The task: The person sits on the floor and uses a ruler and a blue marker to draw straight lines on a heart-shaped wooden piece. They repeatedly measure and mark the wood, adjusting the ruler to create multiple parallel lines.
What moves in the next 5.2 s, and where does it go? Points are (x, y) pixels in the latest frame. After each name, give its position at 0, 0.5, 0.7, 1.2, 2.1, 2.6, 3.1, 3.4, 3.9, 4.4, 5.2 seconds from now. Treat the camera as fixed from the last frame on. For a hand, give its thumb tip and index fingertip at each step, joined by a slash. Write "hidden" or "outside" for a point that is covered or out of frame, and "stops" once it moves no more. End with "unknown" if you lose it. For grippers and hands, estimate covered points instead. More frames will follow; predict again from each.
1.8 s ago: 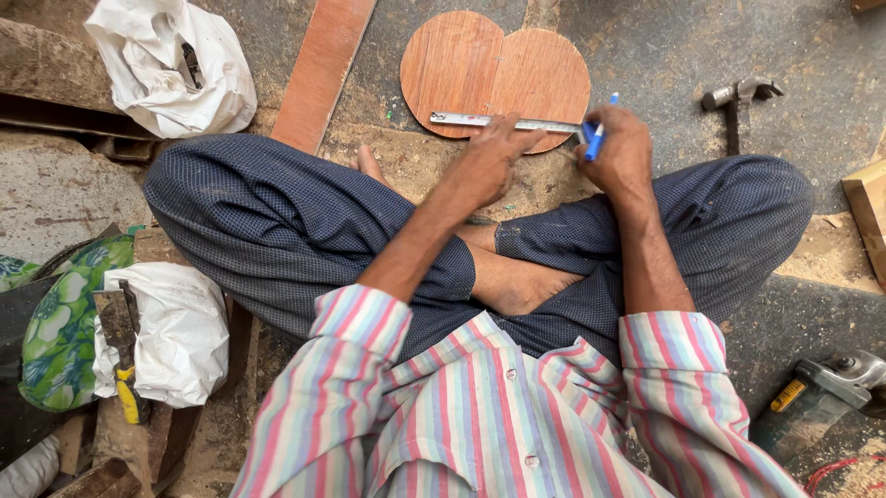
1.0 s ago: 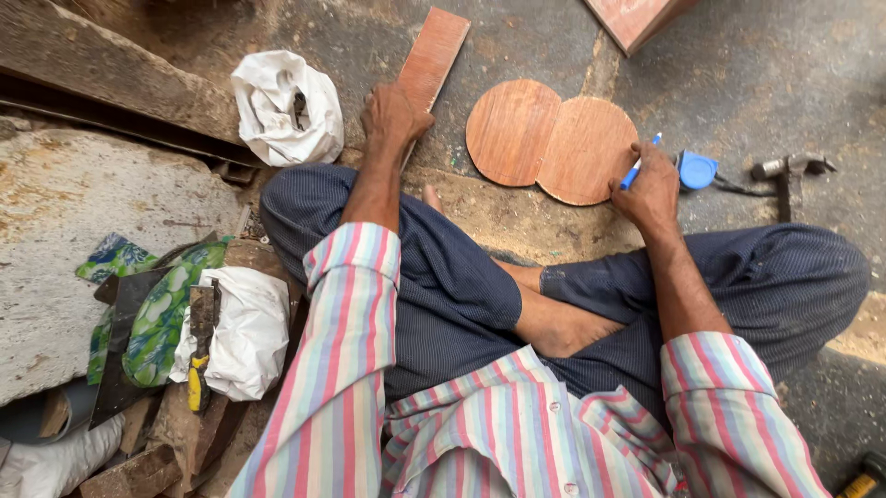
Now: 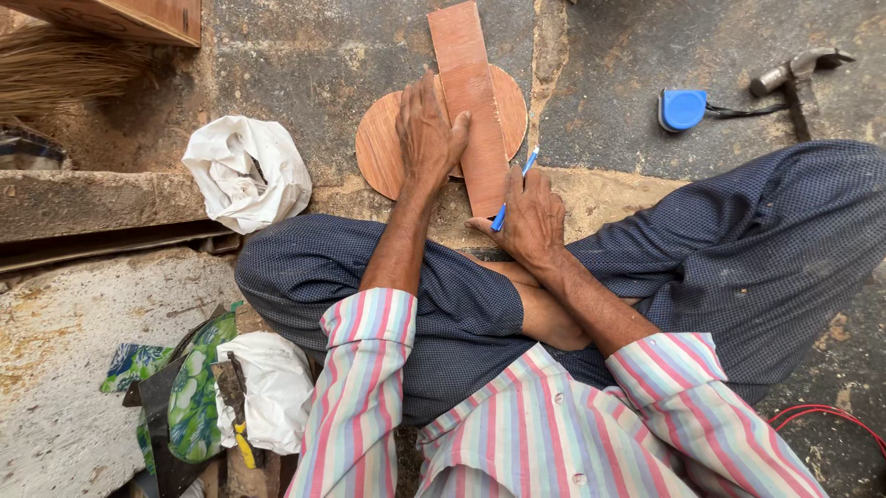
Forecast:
blue and white marker: (514, 191) (512, 194) (512, 192) (511, 193) (510, 193) (509, 193) (509, 192) (508, 192) (508, 193) (511, 190) (512, 81)
left hand: (468, 120)/(425, 82) (467, 128)/(416, 70) (466, 126)/(417, 69) (467, 126)/(419, 68) (467, 125)/(422, 68) (485, 145)/(455, 87) (493, 158)/(457, 88) stops
right hand: (472, 227)/(515, 175) (480, 223)/(517, 166) (480, 222)/(516, 166) (479, 223)/(517, 166) (478, 223)/(515, 169) (479, 222)/(515, 169) (477, 222)/(515, 168) (478, 221)/(514, 168) (476, 224)/(513, 169) (476, 222)/(514, 167) (495, 80)/(494, 71)

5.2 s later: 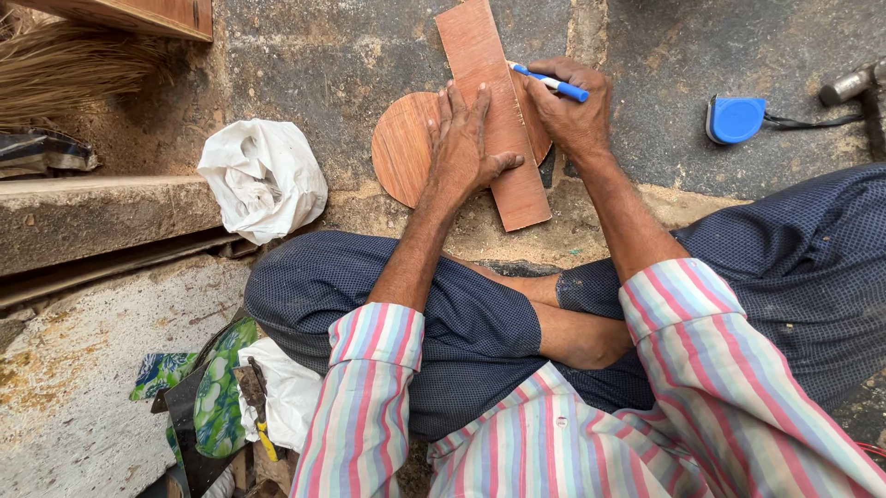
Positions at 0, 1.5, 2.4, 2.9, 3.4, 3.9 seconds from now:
rectangular plywood strip: (493, 115) (495, 114) (497, 113) (497, 116) (493, 122) (326, 105)
blue and white marker: (550, 82) (538, 35) (551, 82) (572, 179) (626, 209) (736, 136)
left hand: (523, 166)/(483, 89) (522, 166)/(483, 89) (521, 164)/(482, 84) (526, 167)/(486, 84) (514, 142)/(460, 81) (355, 132)/(306, 63)
right hand: (530, 81)/(529, 69) (534, 71)/(531, 77) (534, 79)/(530, 72) (560, 170)/(551, 170) (605, 205)/(604, 189) (712, 143)/(721, 120)

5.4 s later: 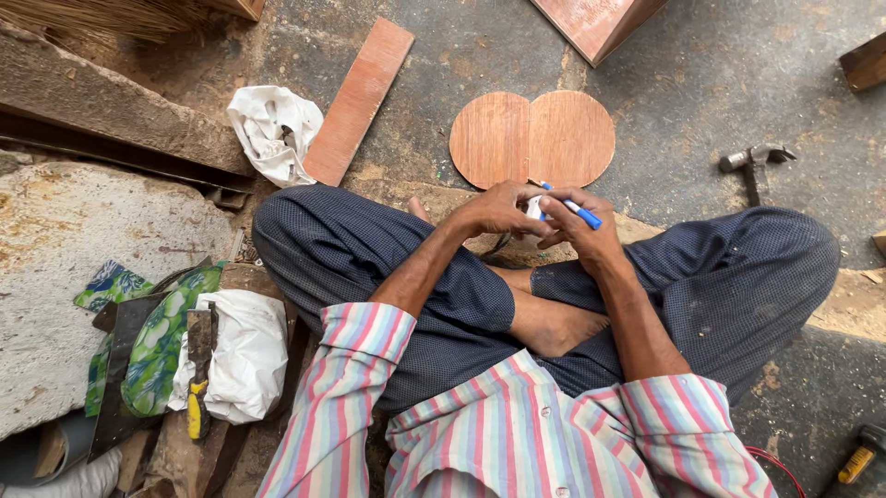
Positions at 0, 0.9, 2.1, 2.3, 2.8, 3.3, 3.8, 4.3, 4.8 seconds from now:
blue and white marker: (570, 206) (608, 161) (626, 157) (570, 173) (556, 179) (555, 183) (551, 184) stops
blue and white tape measure: (534, 210) (412, 177) (412, 180) (409, 179) (406, 182) (409, 185) (409, 183) (405, 186) (415, 184)
left hand: (544, 226)/(549, 205) (439, 168)/(430, 165) (441, 173)/(426, 168) (437, 170)/(421, 169) (433, 174)/(415, 166) (433, 175)/(414, 167) (438, 174)/(427, 175) (435, 174)/(416, 172) (439, 176)/(413, 164)
right hand: (546, 198)/(540, 193) (593, 166)/(592, 158) (612, 146)/(609, 147) (576, 181)/(563, 165) (563, 193)/(547, 171) (557, 188)/(547, 174) (559, 195)/(552, 168) (551, 196)/(543, 178) (552, 201)/(542, 181)

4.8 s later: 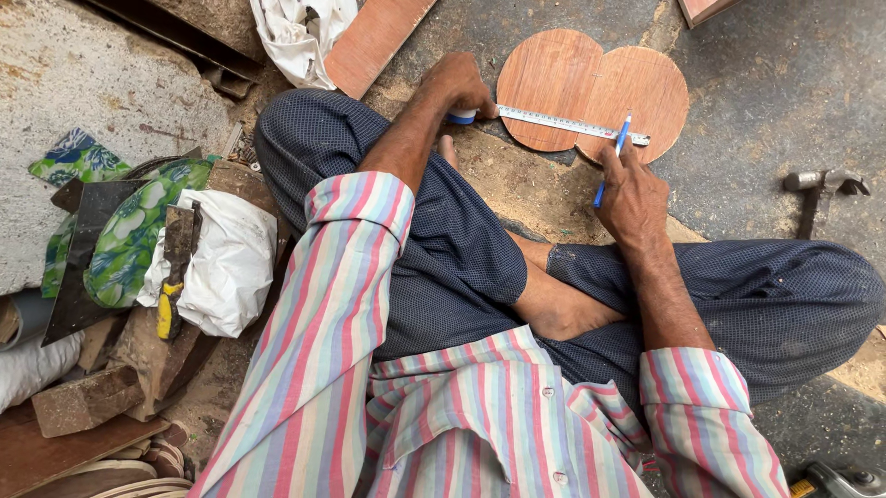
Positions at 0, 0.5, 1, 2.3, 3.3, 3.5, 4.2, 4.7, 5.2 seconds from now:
blue and white marker: (612, 163) (615, 158) (557, 116) (556, 120) (588, 183) (589, 181) (590, 176) (592, 65) (581, 63)
blue and white tape measure: (461, 115) (459, 113) (457, 110) (458, 111) (495, 66) (495, 62) (488, 61) (480, 63) (479, 61)
left hand: (492, 113)/(464, 90) (493, 112)/(468, 87) (491, 110)/(470, 88) (493, 114)/(473, 93) (514, 67)/(486, 44) (513, 64)/(487, 44) (505, 70)/(483, 53) (511, 70)/(487, 34) (510, 63)/(492, 46)
right hand: (612, 177)/(609, 152) (609, 169)/(611, 145) (529, 111)/(527, 109) (531, 118)/(528, 117) (577, 169)/(583, 158) (577, 166)/(580, 156) (585, 148)/(580, 146) (551, 69)/(551, 64) (542, 65)/(541, 61)

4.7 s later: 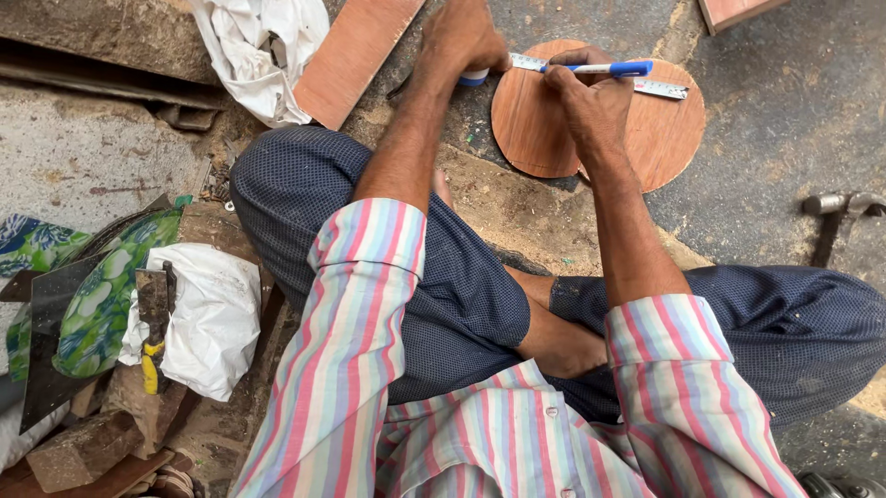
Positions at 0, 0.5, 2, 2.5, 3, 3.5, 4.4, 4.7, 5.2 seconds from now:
rectangular plywood strip: hidden hidden (386, 14) (524, 33) (503, 60) (499, 73) (501, 93) stops
blue and white marker: (601, 68) (588, 63) (648, 238) (662, 234) (661, 233) (570, 249) (526, 242) stops
blue and white tape measure: (473, 75) (476, 72) (447, 47) stops
left hand: (507, 63)/(479, 19) (506, 52)/(485, 32) (420, 27)/outside (545, 95)/outside (534, 123)/(488, 40) (506, 102)/(475, 56) (500, 103)/(478, 57) stops
right hand: (554, 72)/(554, 64) (543, 65)/(542, 60) (609, 223)/(608, 216) (622, 229)/(620, 222) (623, 226)/(621, 220) (559, 235)/(555, 219) (508, 247)/(513, 214) stops

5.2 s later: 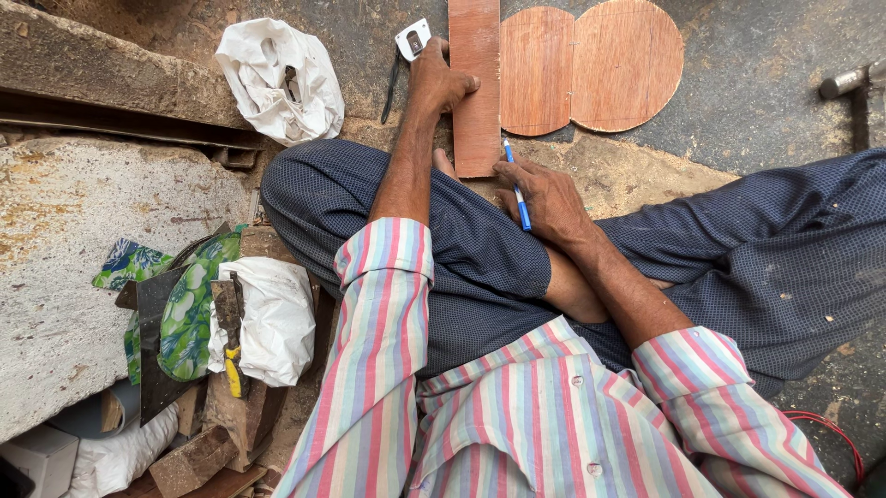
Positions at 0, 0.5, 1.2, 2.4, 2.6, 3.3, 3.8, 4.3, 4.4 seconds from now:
rectangular plywood strip: (475, 72) (474, 73) (475, 77) (470, 75) (470, 77) (472, 87) (477, 90) (473, 79) (474, 80)
blue and white marker: (516, 187) (516, 187) (516, 186) (524, 32) (520, 35) (541, 94) (526, 77) (530, 42) (527, 107)
right hand: (498, 196)/(499, 165) (500, 197)/(498, 167) (501, 196)/(498, 166) (505, 32)/(504, 25) (502, 37)/(500, 29) (521, 94)/(516, 91) (506, 74)/(505, 68) (513, 53)/(508, 53) (512, 95)/(507, 91)

